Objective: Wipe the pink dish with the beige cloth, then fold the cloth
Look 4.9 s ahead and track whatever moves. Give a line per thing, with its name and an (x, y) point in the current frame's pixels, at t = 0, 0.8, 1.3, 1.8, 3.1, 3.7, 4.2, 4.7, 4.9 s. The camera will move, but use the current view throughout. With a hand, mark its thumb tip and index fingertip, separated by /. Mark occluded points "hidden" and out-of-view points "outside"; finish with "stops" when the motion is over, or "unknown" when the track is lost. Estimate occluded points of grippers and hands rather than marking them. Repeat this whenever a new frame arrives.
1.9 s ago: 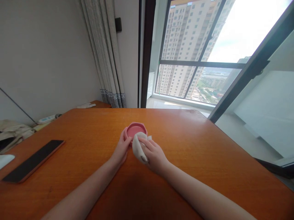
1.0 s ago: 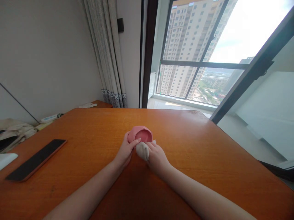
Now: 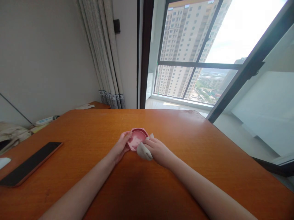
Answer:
pink faceted dish: (137, 139) (136, 141) (138, 138) (140, 135) (136, 140) (134, 138) (138, 141) (140, 147) (138, 140)
beige cloth: (145, 150) (144, 152) (146, 150) (146, 149) (143, 153) (148, 142) (153, 139) stops
right hand: (144, 149)/(142, 152) (145, 150)/(143, 151) (146, 148)/(145, 150) (146, 147)/(144, 147) (144, 151)/(141, 150) (144, 144)/(141, 152) (149, 138)/(144, 138) (148, 137)/(144, 135) (149, 137)/(145, 135)

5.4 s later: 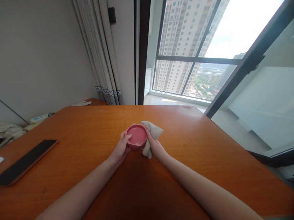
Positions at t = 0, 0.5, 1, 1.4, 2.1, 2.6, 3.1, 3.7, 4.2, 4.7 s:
pink faceted dish: (136, 136) (139, 140) (139, 142) (143, 138) (138, 141) (141, 136) (136, 137) stops
beige cloth: (152, 135) (154, 133) (153, 134) (156, 130) (152, 132) (155, 129) (149, 141) (148, 144) (148, 143) (148, 141)
left hand: (133, 135)/(133, 129) (131, 132)/(136, 129) (134, 134)/(138, 131) (137, 137)/(138, 131) (133, 133)/(135, 130) (136, 134)/(136, 132) (129, 131)/(133, 129) stops
right hand: (148, 132)/(143, 131) (149, 131)/(143, 130) (148, 131)/(144, 129) (150, 130)/(147, 126) (147, 132)/(145, 128) (148, 133)/(146, 129) (148, 132)/(140, 132) stops

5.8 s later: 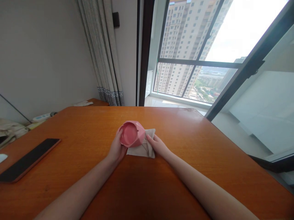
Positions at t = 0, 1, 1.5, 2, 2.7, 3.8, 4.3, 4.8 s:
pink faceted dish: (132, 134) (168, 130) (183, 128) stops
beige cloth: (143, 146) (144, 143) (144, 143) (144, 143) (141, 142) (138, 138) stops
left hand: (124, 129)/(126, 126) (142, 156)/(143, 152) (138, 153)/(140, 154) (139, 152)/(147, 138) (138, 139)/(135, 142) (118, 132)/(115, 135) (118, 134)/(114, 136) (120, 135)/(118, 135)

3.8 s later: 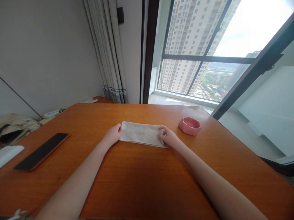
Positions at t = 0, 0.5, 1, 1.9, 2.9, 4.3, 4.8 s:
beige cloth: (142, 134) (143, 135) (144, 135) (142, 133) (141, 134) (208, 153) (208, 153)
left hand: (123, 129)/(120, 131) (123, 130)/(119, 132) (125, 132)/(123, 131) (126, 133)/(122, 135) (148, 145)/(150, 145) (141, 138)/(143, 135) (143, 144)/(147, 143)
right hand: (160, 136)/(159, 131) (164, 137)/(162, 135) (167, 138)/(166, 135) (153, 137)/(157, 129) (154, 138)/(151, 130) (175, 142)/(172, 136) (144, 141)/(136, 136)

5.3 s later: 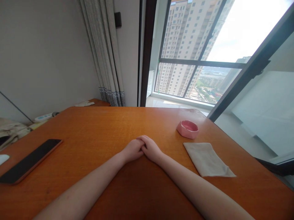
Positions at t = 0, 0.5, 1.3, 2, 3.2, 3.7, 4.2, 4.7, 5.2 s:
pink faceted dish: (188, 129) (188, 129) (188, 129) (187, 128) (97, 123) (100, 126) stops
beige cloth: (207, 159) (207, 159) (207, 159) (207, 159) (197, 161) (188, 166) (138, 170) (115, 163) (88, 157)
left hand: (143, 149)/(146, 148) (143, 149)/(146, 148) (144, 150)/(147, 148) (145, 149)/(146, 149) (105, 127)/(101, 125) (106, 131)/(104, 128) (136, 146)/(140, 138) (124, 167)/(130, 150) (95, 156)/(101, 144)
right hand: (143, 146)/(136, 141) (143, 146)/(136, 141) (144, 145)/(140, 133) (182, 133)/(184, 131) (186, 141)/(183, 140) (177, 153)/(181, 152) (160, 136)/(159, 133) (160, 138)/(159, 136) (157, 140)/(154, 139)

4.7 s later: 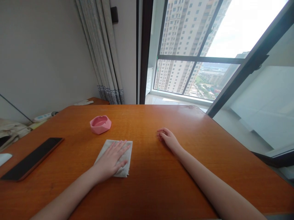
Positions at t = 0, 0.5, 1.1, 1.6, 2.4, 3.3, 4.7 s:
pink faceted dish: (101, 124) (101, 124) (101, 124) (101, 124) (101, 124) (100, 123) (146, 130)
beige cloth: (117, 158) (90, 154) (86, 154) stops
left hand: (125, 162)/(130, 146) (96, 153)/(102, 141) (152, 136)/(153, 133) (151, 140)/(154, 135) (151, 138)/(155, 135) (114, 122)/(112, 119) (153, 139)/(151, 137)
right hand: (160, 134)/(158, 132) (157, 136)/(153, 135) (149, 127)/(146, 128) (146, 131)/(143, 133) (147, 131)/(143, 133) (149, 128)/(143, 135) (154, 127)/(150, 123)

